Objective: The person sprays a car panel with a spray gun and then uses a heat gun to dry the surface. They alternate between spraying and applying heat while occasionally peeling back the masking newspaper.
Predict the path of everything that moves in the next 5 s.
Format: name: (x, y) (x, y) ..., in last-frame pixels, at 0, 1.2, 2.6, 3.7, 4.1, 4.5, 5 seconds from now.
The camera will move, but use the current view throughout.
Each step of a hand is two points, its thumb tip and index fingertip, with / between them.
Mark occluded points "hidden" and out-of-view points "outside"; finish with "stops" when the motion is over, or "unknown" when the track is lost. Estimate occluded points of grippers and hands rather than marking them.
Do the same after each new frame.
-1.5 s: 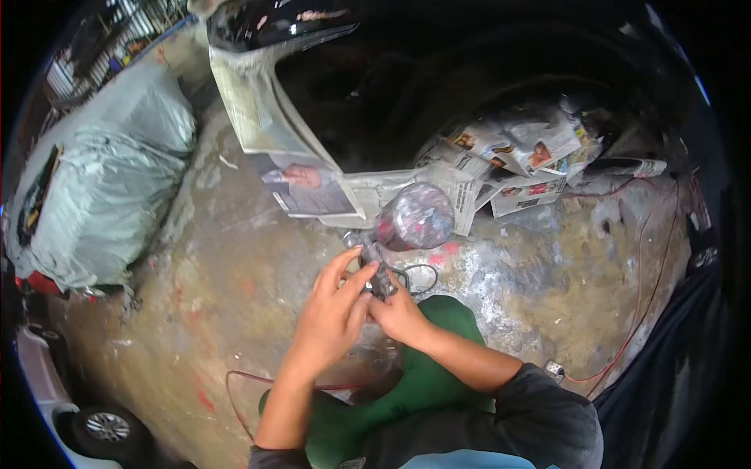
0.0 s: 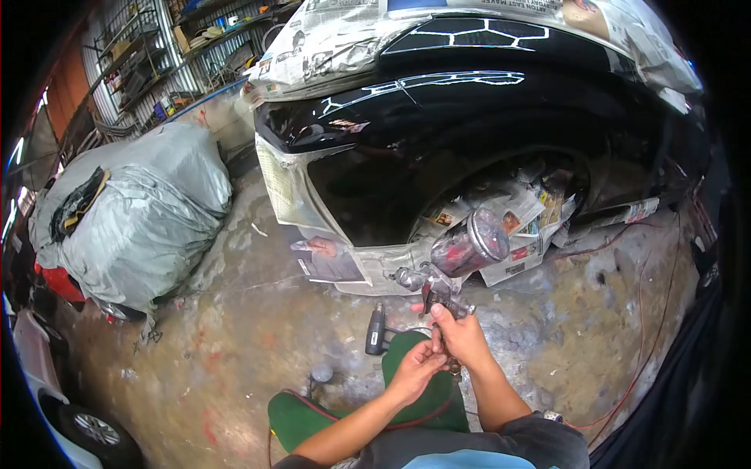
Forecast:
paint-stained spray gun with metal cup: (444, 272) (500, 95) (493, 173) (391, 314) (408, 280) (497, 160) (507, 77)
red air hose: (352, 420) (404, 366) (375, 370) (291, 410) (271, 406) (276, 358) (367, 132)
left hand: (440, 353)/(443, 347) (412, 368)/(407, 357) (345, 383)/(342, 380) (267, 405)/(267, 401) (384, 355)/(388, 350) (457, 368)/(453, 368) (405, 340)/(402, 326)
right hand: (437, 302)/(425, 306) (476, 114)/(477, 127) (467, 202)/(459, 199) (372, 333)/(371, 324) (390, 304)/(386, 304) (476, 167)/(468, 181) (495, 77)/(483, 99)

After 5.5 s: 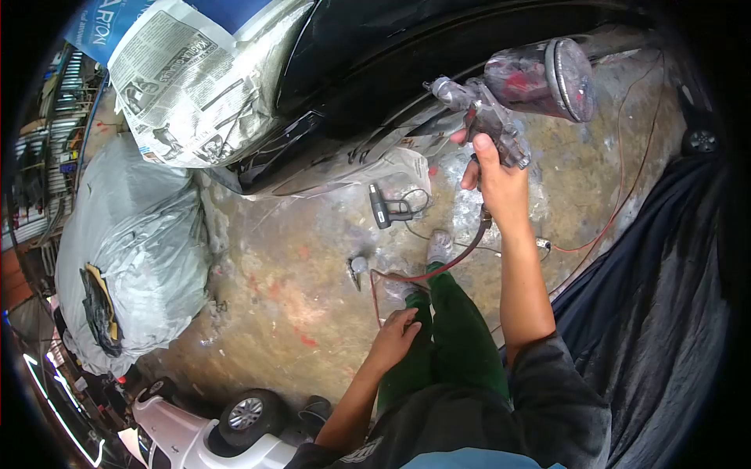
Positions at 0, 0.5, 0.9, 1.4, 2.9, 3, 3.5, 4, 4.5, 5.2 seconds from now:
paint-stained spray gun with metal cup: (493, 101) (438, 103) (466, 100) (463, 109) (394, 299) (377, 313) (319, 351) (349, 353) (338, 373) (383, 426)
red air hose: (397, 277) (393, 276) (392, 279) (391, 274) (328, 320) (323, 323) (318, 284) (331, 278) (316, 287) (292, 430)
dark gray corded heat gun: (380, 206) (380, 206) (380, 206) (380, 206) (380, 206) (380, 206) (380, 206) (381, 208) (385, 224) (519, 305)
left hand: (418, 325)/(413, 312) (419, 327)/(413, 315) (420, 327)/(416, 313) (420, 324)/(415, 310) (406, 336)/(380, 302) (397, 352)/(380, 322) (339, 366)/(337, 351) (343, 338)/(341, 337) (338, 359)/(330, 354) (367, 430)/(336, 412)
right hand: (478, 133)/(468, 125) (420, 143)/(418, 135) (441, 138)/(441, 126) (436, 147)/(437, 129) (373, 334)/(378, 312) (359, 354)/(361, 335) (349, 359)/(345, 328) (393, 224)/(391, 211) (399, 240)/(396, 228) (508, 361)/(520, 335)

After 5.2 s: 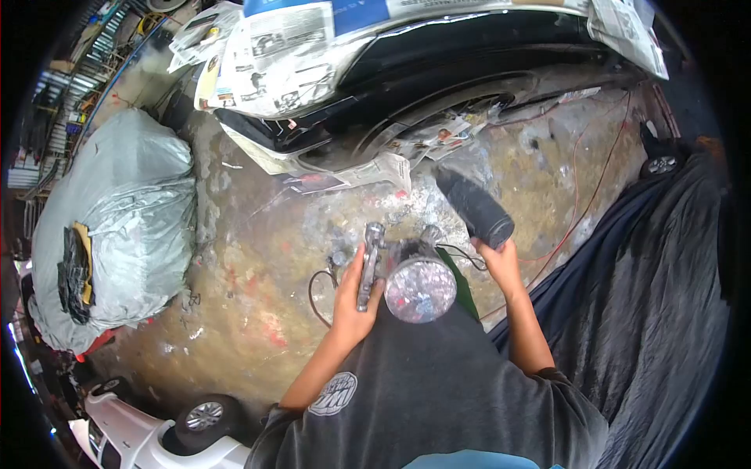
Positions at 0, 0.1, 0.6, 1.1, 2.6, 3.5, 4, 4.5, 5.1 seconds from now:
paint-stained spray gun with metal cup: (393, 265) (406, 244) (427, 166) (429, 122) (423, 108) (385, 191) (321, 273) (274, 289) (300, 262)
red air hose: (315, 279) (332, 266) (374, 236) (375, 208) (373, 198) (392, 287) (352, 259) (324, 294) (317, 289)
dark gray corded heat gun: (475, 208) (486, 183) (500, 126) (509, 121) (539, 143) (477, 112) (474, 128) (444, 141) (428, 161)
left hand: (378, 281)/(361, 244) (391, 260)/(376, 222) (418, 184)/(403, 152) (422, 137)/(404, 115) (416, 121)/(400, 104) (381, 210)/(361, 179) (330, 291)/(304, 275) (271, 301)/(262, 295) (297, 274)/(291, 264)
right hand: (474, 241)/(479, 227) (482, 218)/(486, 203) (496, 164)/(495, 152) (506, 158)/(507, 151) (536, 180)/(538, 178) (476, 154)/(477, 142) (469, 176)/(473, 163) (441, 178)/(445, 170) (427, 190)/(436, 181)

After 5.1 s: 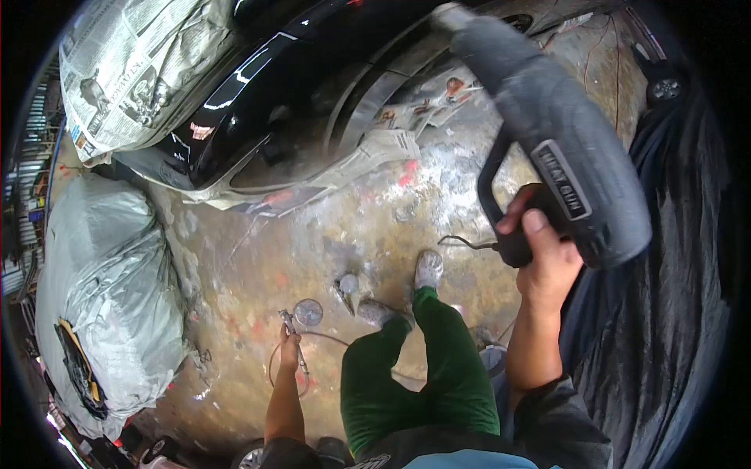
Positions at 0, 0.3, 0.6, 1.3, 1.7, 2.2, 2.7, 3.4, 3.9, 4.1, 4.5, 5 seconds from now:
paint-stained spray gun with metal cup: (298, 317) (307, 271) (316, 246) (311, 257) stops
red air hose: (331, 338) (266, 360) (260, 351) (255, 342) stops
dark gray corded heat gun: (557, 141) (509, 166) (555, 188) (549, 223) (482, 233) (513, 237) (393, 255) (444, 187) (383, 256) (404, 237) (343, 354) (123, 360)
left hand: (298, 336)/(287, 322) (303, 285)/(294, 275) (310, 259)/(305, 253) (307, 265)/(301, 258) (311, 269)/(299, 265) (341, 266)/(330, 258) (383, 268)/(376, 254) (397, 291)/(389, 283) (427, 371)/(407, 345) (450, 341)/(420, 306) (423, 399)/(411, 349) (147, 397)/(165, 355)
right hand: (526, 214)/(531, 183) (503, 226)/(509, 190) (524, 205)/(528, 185) (519, 231)/(518, 216) (471, 265)/(482, 249) (484, 268)/(500, 244) (389, 287)/(403, 270) (436, 279)/(459, 235) (426, 304)/(419, 260) (439, 301)/(442, 248) (446, 451)/(445, 366) (476, 365)/(481, 306)

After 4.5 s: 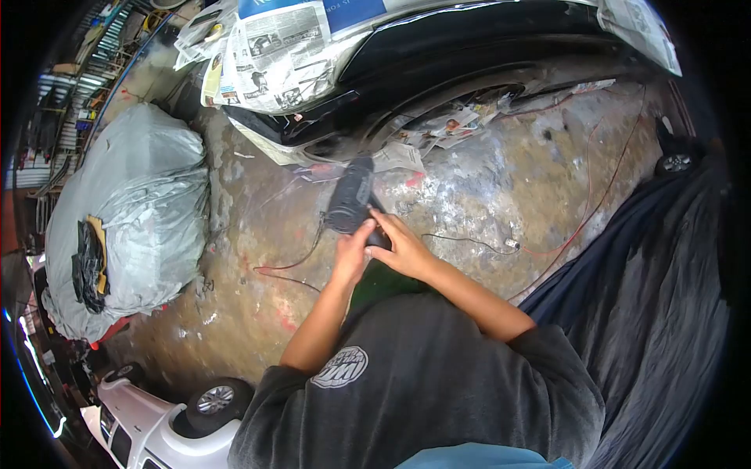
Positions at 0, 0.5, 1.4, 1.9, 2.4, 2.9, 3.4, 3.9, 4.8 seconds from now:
dark gray corded heat gun: (351, 197) (247, 198) (233, 188) (273, 190) (385, 193) (403, 193) (401, 195) (478, 178) (421, 168)
left hand: (369, 220)/(370, 212) (258, 212)/(267, 204) (249, 196)/(249, 185) (301, 212)/(294, 197) (395, 232)/(389, 215) (395, 279)/(394, 270) (396, 286)/(392, 277) (394, 284)/(389, 273) (392, 280)/(383, 269)
right hand: (373, 252)/(377, 209) (405, 266)/(416, 239) (414, 268)/(424, 251) (405, 267)/(414, 252) (384, 235)/(400, 213) (411, 221)/(413, 210) (407, 224)/(407, 213) (455, 203)/(459, 188) (420, 200)/(437, 174)

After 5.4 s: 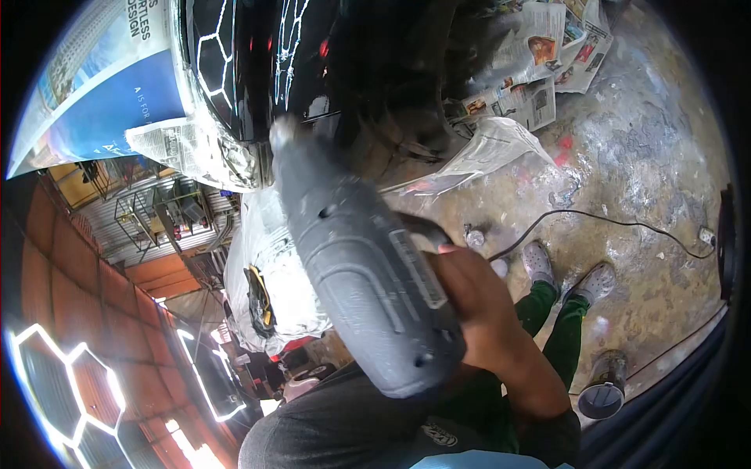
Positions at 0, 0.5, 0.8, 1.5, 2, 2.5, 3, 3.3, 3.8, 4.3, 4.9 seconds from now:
dark gray corded heat gun: (366, 264) (365, 255) (337, 310) (299, 285) (151, 182) (245, 277) (506, 140) (478, 180) hidden (622, 60) hidden
left hand: (513, 344)/(506, 322) (511, 342)/(504, 319) (507, 345)/(501, 320) (469, 344)/(478, 328) (424, 329)/(427, 324) (409, 329)/(407, 328) (443, 374)/(450, 364) (459, 407)/(464, 398) (473, 409)/(477, 396) (471, 413)/(475, 398) (472, 405)/(475, 387)
right hand: (429, 317)/(418, 259) (430, 311)/(430, 250) (390, 358)/(380, 303) (316, 349)/(320, 310) (235, 311)/(232, 296) (273, 355)/(282, 334) (490, 224)/(509, 221) (490, 249)/(505, 247) unknown

